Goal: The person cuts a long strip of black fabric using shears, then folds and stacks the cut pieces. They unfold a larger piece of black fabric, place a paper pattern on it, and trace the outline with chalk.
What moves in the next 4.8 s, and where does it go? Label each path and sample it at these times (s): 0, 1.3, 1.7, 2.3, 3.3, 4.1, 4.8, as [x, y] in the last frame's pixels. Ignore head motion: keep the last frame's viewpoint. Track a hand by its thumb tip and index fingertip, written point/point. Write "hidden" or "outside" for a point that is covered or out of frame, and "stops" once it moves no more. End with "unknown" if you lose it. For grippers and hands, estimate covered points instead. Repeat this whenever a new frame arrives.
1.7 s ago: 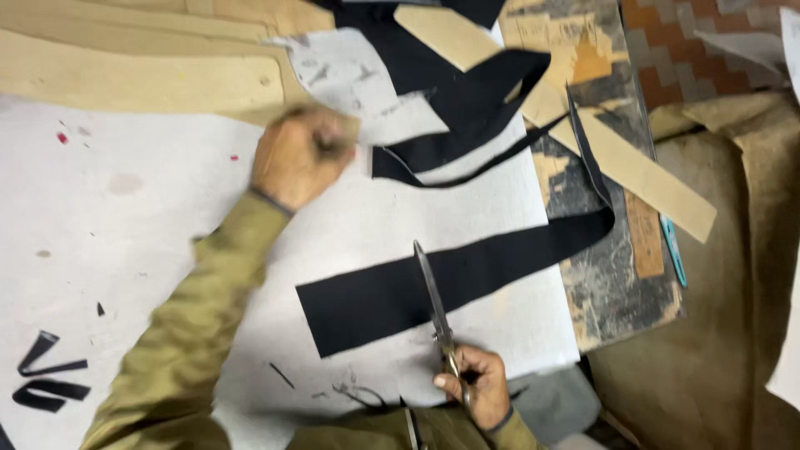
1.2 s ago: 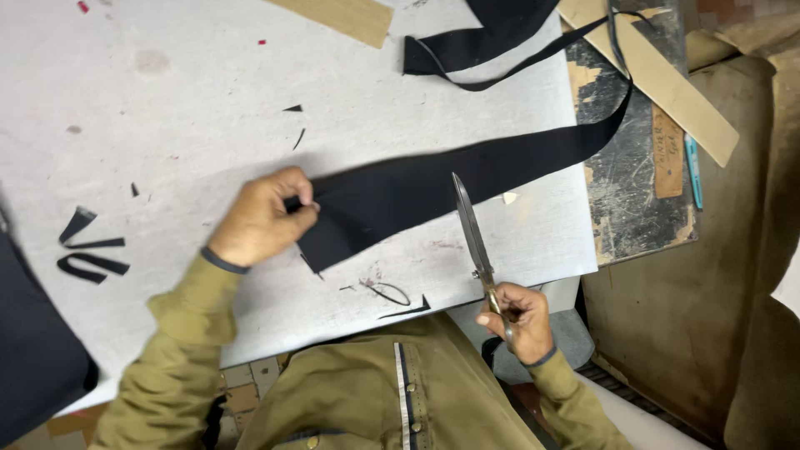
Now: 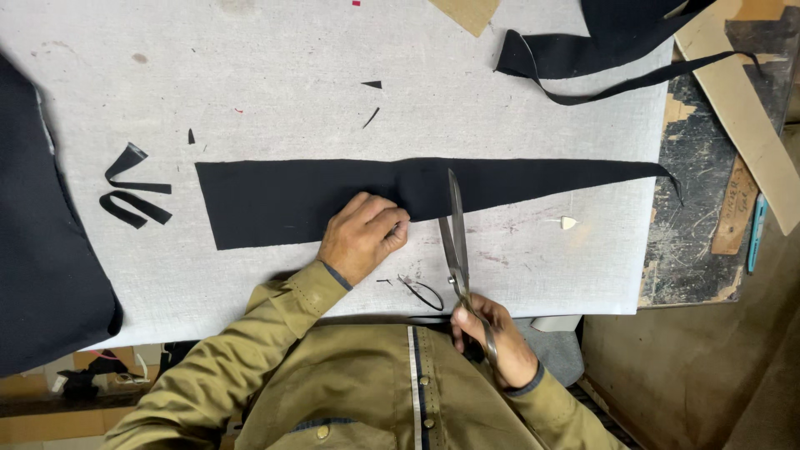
large brass-handled shears: [460, 278] [482, 240] [473, 241] [586, 232] [691, 239] [517, 286] [436, 223]
tapered black fabric piece: [406, 190] [524, 174] stops
long black fabric strip: [556, 55] [556, 55] [556, 55] [573, 50] [490, 65] [348, 166] [341, 199]
left hand: [406, 222]/[401, 217] outside outside [593, 71]/[601, 5] [422, 156]/[429, 175] [224, 219]/[237, 235] [200, 271]/[216, 282]
right hand: [459, 313]/[458, 324] [474, 272]/[495, 286] [461, 280]/[492, 290] [570, 271]/[582, 286] [670, 261]/[678, 284] [528, 328]/[533, 335] [439, 254]/[447, 275]

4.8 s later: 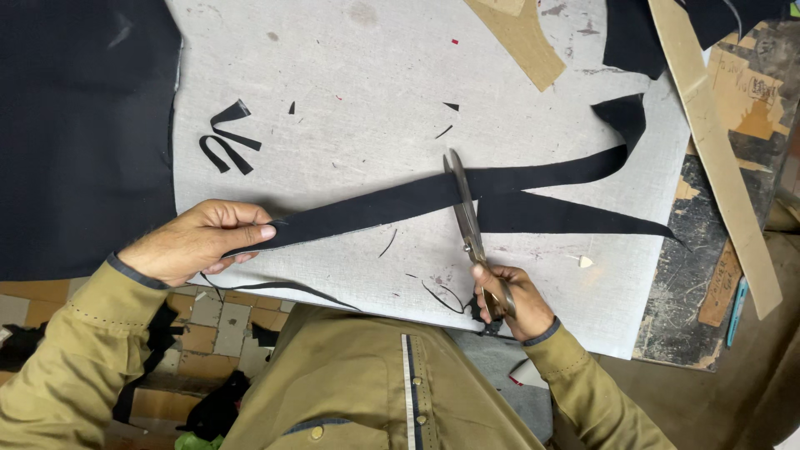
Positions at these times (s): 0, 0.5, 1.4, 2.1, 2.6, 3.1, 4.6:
large brass-handled shears: [472, 244] [604, 285] [698, 295] [698, 295] [698, 295] [698, 295] [551, 339]
long black fabric strip: [394, 204] [332, 174] [332, 174] [332, 174] [306, 167] [457, 131] [456, 152]
curved black fabric offcut: hidden [606, 164] [586, 192] hidden hidden hidden hidden
left hand: [269, 232]/[277, 246] [515, 195]/[514, 142] [523, 203]/[548, 175] [290, 195]/[259, 160] [177, 115]/[205, 104] [437, 85]/[430, 74] [439, 269]/[447, 259]
right hand: [475, 269]/[474, 292] [582, 315]/[586, 331] [619, 218]/[628, 217] [526, 389]/[509, 376] [427, 205]/[434, 197] [467, 249]/[475, 248] [545, 379]/[546, 375]

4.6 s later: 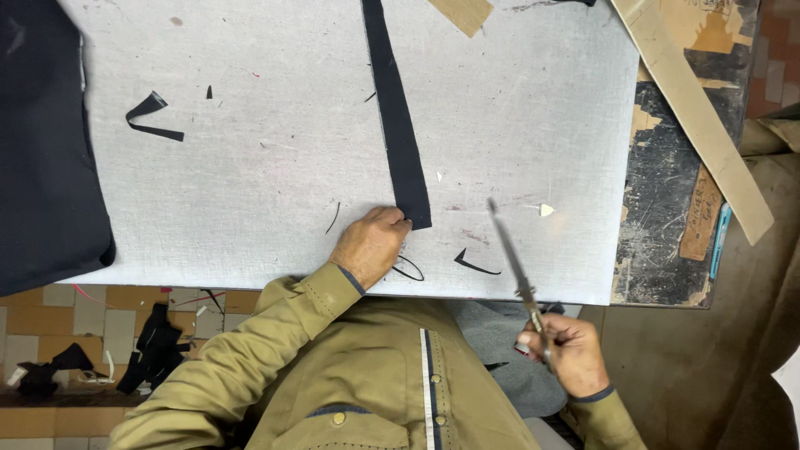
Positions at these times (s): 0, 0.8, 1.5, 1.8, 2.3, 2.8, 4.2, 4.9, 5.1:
large brass-handled shears: [526, 294] [439, 299] [436, 287] [433, 266] [427, 247] [422, 217] [407, 101] [399, 77] [399, 81]
long black fabric strip: [394, 112] [400, 146] [397, 132] [395, 122] [397, 109] [392, 86] [412, 105] [407, 72] [387, 60]
left hand: [397, 237]/[404, 226] [402, 261]/[411, 248] [397, 272]/[408, 255] [393, 276]/[406, 261] [394, 277]/[396, 274] [395, 272]/[397, 275] [401, 287]/[401, 283] [398, 284]/[402, 281] [397, 277]/[405, 272]
right hand: [526, 335]/[526, 332] [433, 341]/[438, 355] [425, 321]/[434, 341] [421, 299]/[428, 316] [413, 278]/[419, 295] [408, 242]/[415, 264] [386, 116]/[403, 156] [380, 86]/[392, 128] [384, 92]/[394, 127]

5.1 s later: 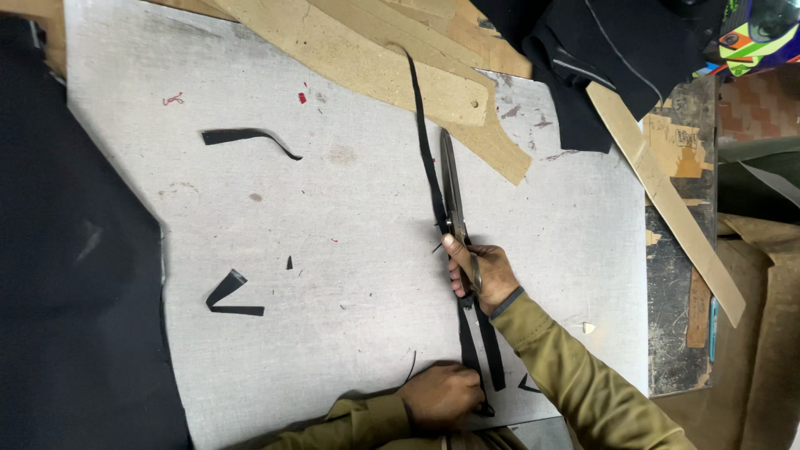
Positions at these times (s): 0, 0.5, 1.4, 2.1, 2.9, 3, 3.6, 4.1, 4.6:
large brass-handled shears: [455, 225] [554, 218] [554, 218] [554, 218] [554, 218] [554, 218] [554, 218] [554, 218] hidden
long black fabric strip: [436, 200] [448, 253] [287, 235] [319, 246] stops
thin pointed black offcut: [491, 350] [491, 350] [491, 350] [500, 334] hidden hidden hidden hidden hidden
long cardboard pattern strip: [666, 200] [666, 200] [655, 207] [654, 235] [644, 206] stops
stack of cut black fabric pieces: [606, 56] [606, 56] [606, 56] [606, 56] [611, 24] [606, 19] [568, 36] [653, 148] [577, 250]
left hand: [472, 414]/[477, 406] [394, 375]/[406, 376] [175, 219]/[159, 209] [514, 398]/[514, 395] [556, 163]/[541, 118] [560, 119]/[546, 84] [606, 58]/[575, 14] [661, 117]/[640, 48] [496, 302]/[515, 253]
right hand: [449, 243]/[455, 268] [456, 334]/[453, 289] [631, 199]/[665, 166] [680, 283]/[719, 253] [546, 65]/outside [557, 58]/outside unknown

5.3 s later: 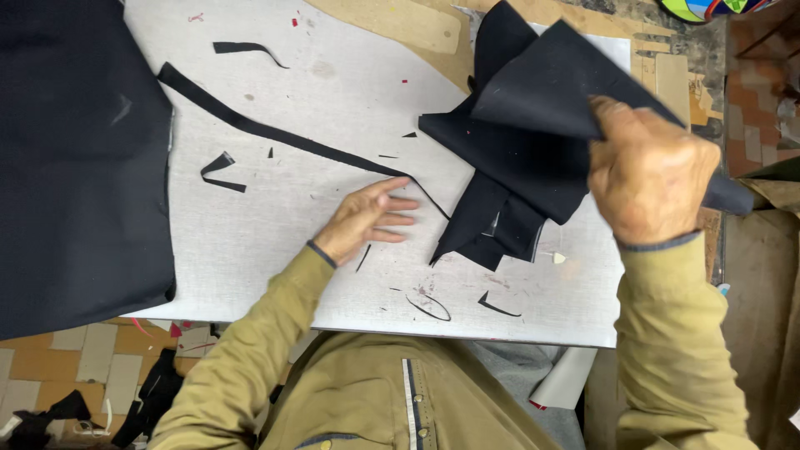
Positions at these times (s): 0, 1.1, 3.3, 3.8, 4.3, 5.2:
large black trouser panel: [575, 94] [278, 164] hidden [488, 16] [385, 70] [377, 102]
left hand: [383, 192]/[406, 179] [220, 242]/[209, 229] [436, 104]/[411, 64] [474, 77]/[515, 62] [303, 174]/[316, 165] [370, 265]/[375, 260]
right hand: [605, 141]/[593, 113] [305, 206]/[298, 193] unknown

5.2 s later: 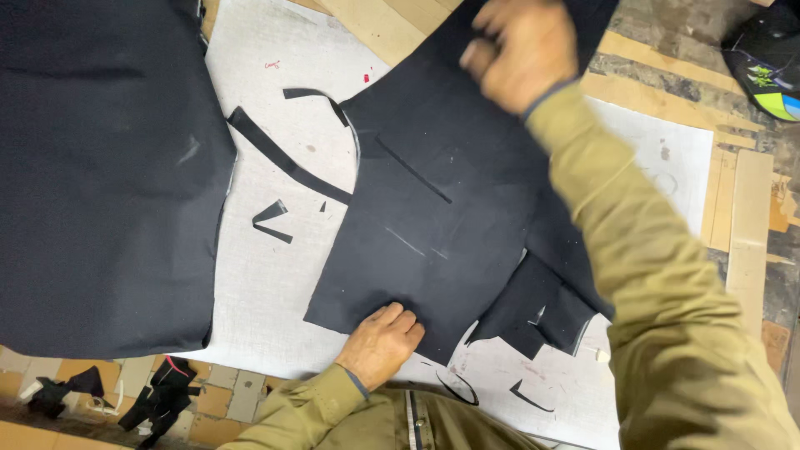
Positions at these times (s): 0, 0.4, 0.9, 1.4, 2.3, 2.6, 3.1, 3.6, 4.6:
stack of cut black fabric pieces: [550, 294] [550, 294] [550, 294] [550, 294] [550, 294] [550, 294] [550, 294] [550, 294] [573, 263]
large black trouser panel: [438, 175] [446, 208] [429, 342] stops
large black trouser panel: [562, 231] [562, 231] [613, 246] [597, 233] [415, 253] [417, 217] [441, 186] [440, 173] [442, 202]
left hand: [404, 340]/[410, 335] [382, 336]/[397, 319] [379, 338]/[398, 321] [382, 339]/[398, 321] [354, 316]/[354, 298] [348, 295]/[340, 283] [365, 292]/[359, 273] [373, 303]/[358, 295] [387, 321]/[382, 340]
right hand: [441, 118]/[449, 81] [435, 167]/[430, 159] [547, 276]/[559, 239] [646, 253]/[644, 235] [484, 208]/[486, 173] [402, 308]/[402, 289] unknown

